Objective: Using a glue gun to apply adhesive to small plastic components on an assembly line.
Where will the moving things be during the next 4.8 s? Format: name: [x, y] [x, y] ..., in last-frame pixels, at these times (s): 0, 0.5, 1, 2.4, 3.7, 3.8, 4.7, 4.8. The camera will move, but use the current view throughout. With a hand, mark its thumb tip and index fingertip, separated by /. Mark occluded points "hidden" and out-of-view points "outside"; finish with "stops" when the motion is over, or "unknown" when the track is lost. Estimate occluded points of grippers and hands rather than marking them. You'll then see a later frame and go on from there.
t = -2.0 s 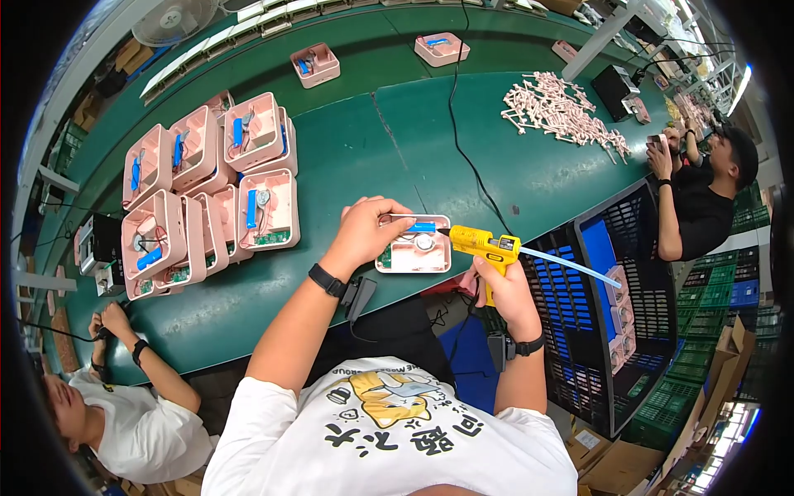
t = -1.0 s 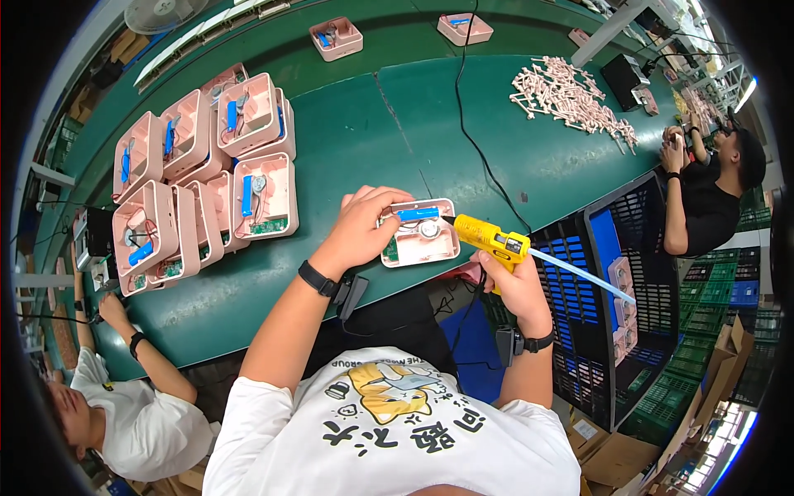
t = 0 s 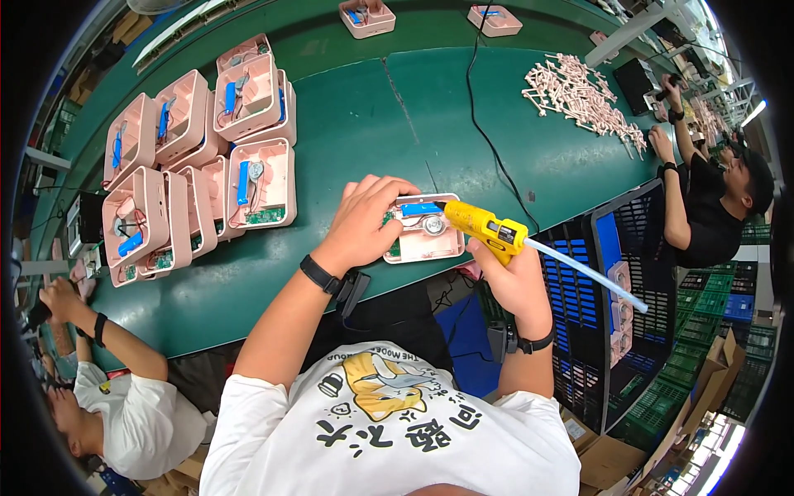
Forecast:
yellow hot glue gun: [485, 227] [465, 221] [463, 220] [546, 192] [522, 209] [523, 209] [524, 204] [520, 202]
pink housing with blue battery: [422, 228] [423, 227] [423, 227] [315, 300] [146, 307] stops
pink housing with blue battery: [367, 17] [367, 17] [367, 17] [367, 17] [442, 10] [438, 19] [396, 23] [395, 26]
pink housing with blue battery: [244, 51] [244, 51] [244, 51] [244, 51] [244, 51] [244, 51] [353, 13] [351, 13]
left hand: [390, 220]/[412, 194] [392, 223]/[411, 198] [394, 223]/[411, 199] [302, 309]/[286, 276] [427, 34]/[425, 23] [425, 32]/[423, 24] [380, 24]/[344, 18] [380, 24]/[345, 16]
right hand: [472, 244]/[471, 230] [453, 240]/[453, 227] [451, 239]/[449, 225] [536, 193]/[517, 193] [511, 216]/[502, 208] [511, 216]/[504, 208] [512, 209]/[504, 202] [511, 207]/[502, 200]

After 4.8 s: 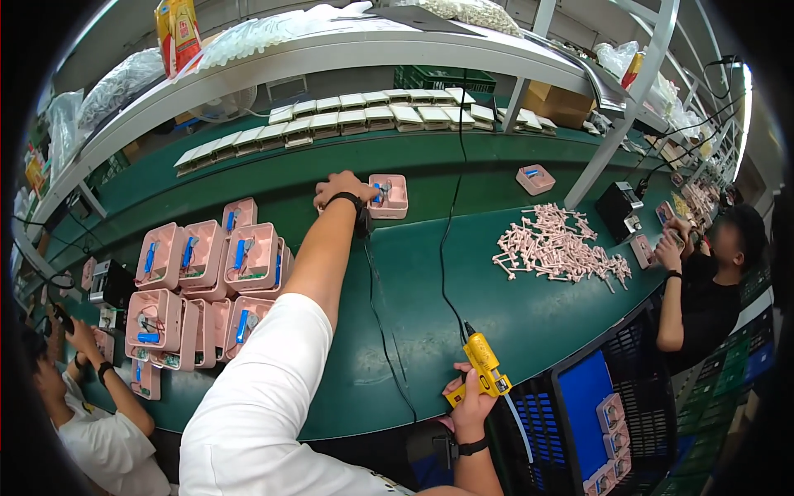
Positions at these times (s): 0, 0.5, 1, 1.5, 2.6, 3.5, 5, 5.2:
yellow hot glue gun: [484, 365] [492, 353] [489, 345] [494, 348] [478, 363] [384, 406] [438, 412] [425, 408]
pink housing with blue battery: [387, 196] [327, 279] [264, 374] [264, 374] [367, 408] [358, 408] [360, 414] [356, 407]
pink housing with blue battery: [337, 197] [285, 249] [236, 326] [249, 313] stops
left hand: [375, 193]/[348, 181] [310, 251]/[314, 218] [255, 354]/[272, 335] [293, 370]/[292, 364] [354, 393]/[352, 385] [333, 372]/[333, 361] [353, 394]/[354, 383] [348, 389]/[351, 377]
right hand: [474, 370]/[468, 363] [481, 360]/[474, 353] [481, 351]/[472, 347] [484, 353]/[477, 347] [470, 369]/[461, 363] [378, 419]/[377, 409] [423, 421]/[420, 414] [415, 419]/[413, 413]

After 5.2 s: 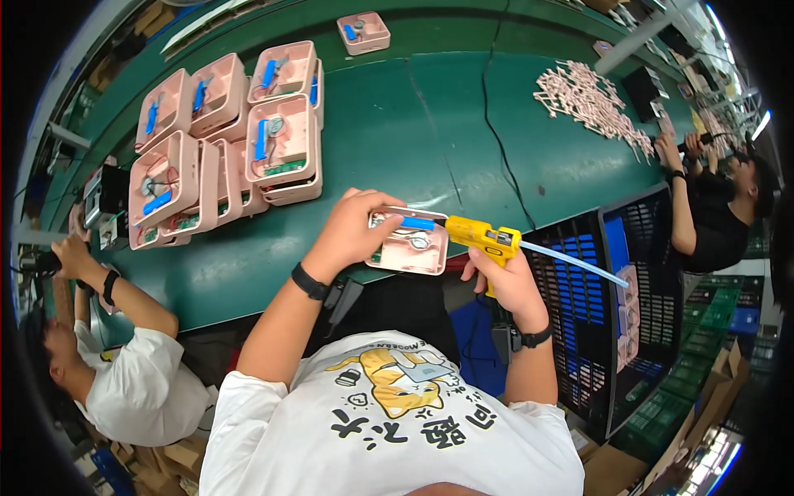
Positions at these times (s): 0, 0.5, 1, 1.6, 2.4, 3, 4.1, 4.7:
yellow hot glue gun: [483, 238] [488, 246] [486, 252] [449, 242] [540, 194] [540, 196] [535, 178] [538, 182]
pink housing with blue battery: [408, 241] [414, 241] [410, 237] [398, 240] [426, 195] [422, 9] stops
pink housing with blue battery: [363, 32] [363, 32] [363, 32] [363, 32] [363, 32] [363, 32] [434, 250] [395, 261]
left hand: [398, 221]/[400, 207] [401, 222]/[400, 213] [398, 221]/[400, 213] [384, 235]/[403, 210] [392, 178]/[401, 161] [426, 60]/[415, 38] [406, 252]/[392, 238] [390, 210]/[380, 207]
right hand: [474, 250]/[469, 246] [476, 258]/[473, 251] [473, 264]/[470, 255] [439, 257]/[435, 250] [523, 208]/[509, 206] [531, 199]/[516, 199] [525, 185]/[516, 178] [527, 186]/[514, 186]

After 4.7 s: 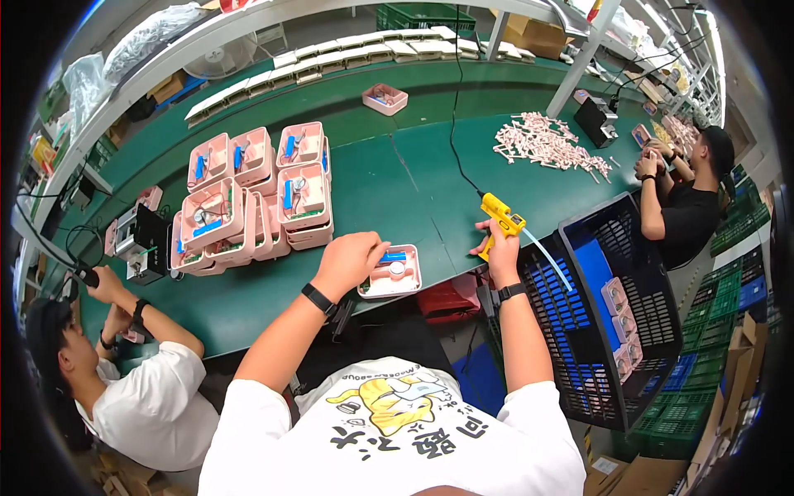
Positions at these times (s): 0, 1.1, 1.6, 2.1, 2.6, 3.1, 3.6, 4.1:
yellow hot glue gun: [501, 216] [415, 271] [455, 268] [455, 273] [457, 270] [460, 278] [464, 284] [456, 282]
pink housing with blue battery: [390, 272] [377, 224] [369, 211] [376, 224] [380, 230] [381, 241] [378, 241] [375, 242]
left hand: [384, 251]/[376, 250] [373, 261]/[366, 252] [384, 262]/[380, 249] [391, 267]/[386, 257] [389, 263]/[385, 255] [389, 267]/[387, 261] stops
right hand: [493, 220]/[483, 223] [411, 282]/[407, 276] [446, 278]/[442, 276] [447, 283]/[445, 281] [449, 280]/[445, 278] [451, 286]/[448, 283] [452, 296]/[452, 288] [444, 291]/[446, 283]

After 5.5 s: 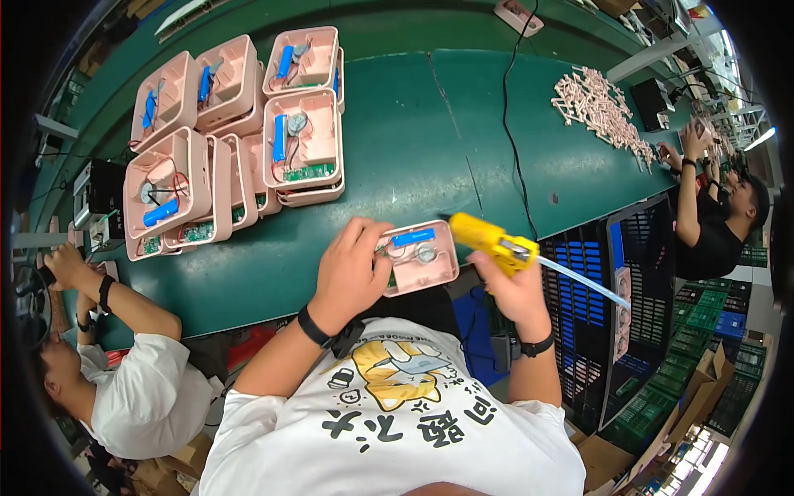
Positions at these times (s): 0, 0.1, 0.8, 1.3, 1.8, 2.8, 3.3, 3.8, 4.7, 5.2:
yellow hot glue gun: [493, 242] [528, 222] [544, 210] [548, 211] [546, 208] [458, 250] [492, 252] [494, 258] [494, 251] [493, 260]
pink housing with blue battery: [301, 139] [301, 139] [301, 139] [310, 138] [426, 252] stops
pink housing with blue battery: [417, 258] [420, 263] [509, 18] stops
left hand: [378, 251]/[390, 227] [384, 246]/[396, 226] [439, 182]/[450, 158] [347, 187]/[338, 175] [406, 271]/[403, 264] [400, 236]/[392, 238] [406, 237]/[394, 234] [414, 242]/[416, 230] [410, 235]/[412, 224] [411, 234]/[413, 225]
right hand: [478, 253]/[477, 239] [512, 230]/[507, 223] [535, 215]/[530, 203] [542, 215]/[531, 208] [541, 212]/[532, 204] [448, 268]/[446, 254] [478, 269]/[474, 259] [479, 269]/[480, 257] [479, 263]/[479, 250] [477, 271]/[478, 256]

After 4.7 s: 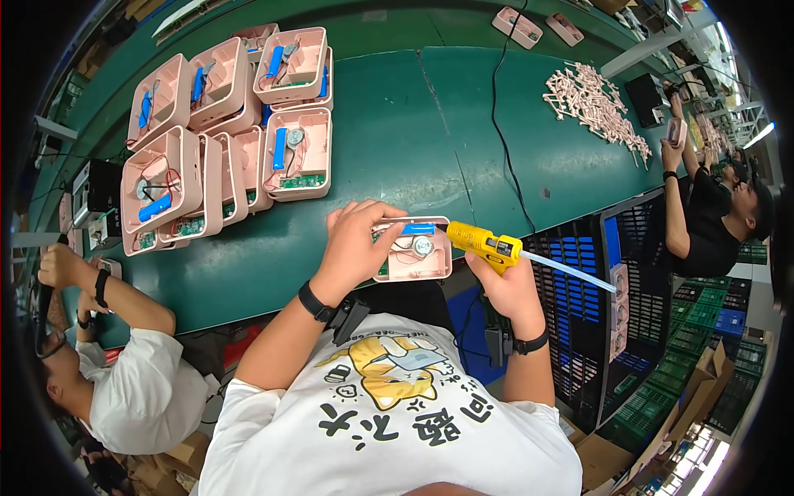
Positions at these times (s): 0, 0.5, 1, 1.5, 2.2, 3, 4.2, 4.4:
yellow hot glue gun: [484, 246] [483, 254] [467, 254] [456, 253] [444, 248] [527, 198] [530, 199] [542, 201]
pink housing with blue battery: [413, 249] [413, 250] [411, 249] [409, 250] [411, 249] [512, 1] stops
pink housing with blue battery: [256, 37] [256, 37] [256, 37] [256, 37] [256, 37] [256, 37] outside [576, 165]
left hand: [399, 230]/[401, 219] [400, 229]/[402, 220] [387, 238]/[399, 215] [383, 244]/[399, 216] [381, 242]/[396, 216] [418, 72]/[411, 44] [434, 37]/[420, 35] [468, 176]/[458, 166]
right hand: [469, 257]/[469, 245] [467, 265]/[468, 251] [454, 271]/[449, 254] [443, 269]/[439, 255] [438, 259]/[436, 247] [514, 203]/[509, 192] [517, 209]/[515, 194] [526, 208]/[523, 193]

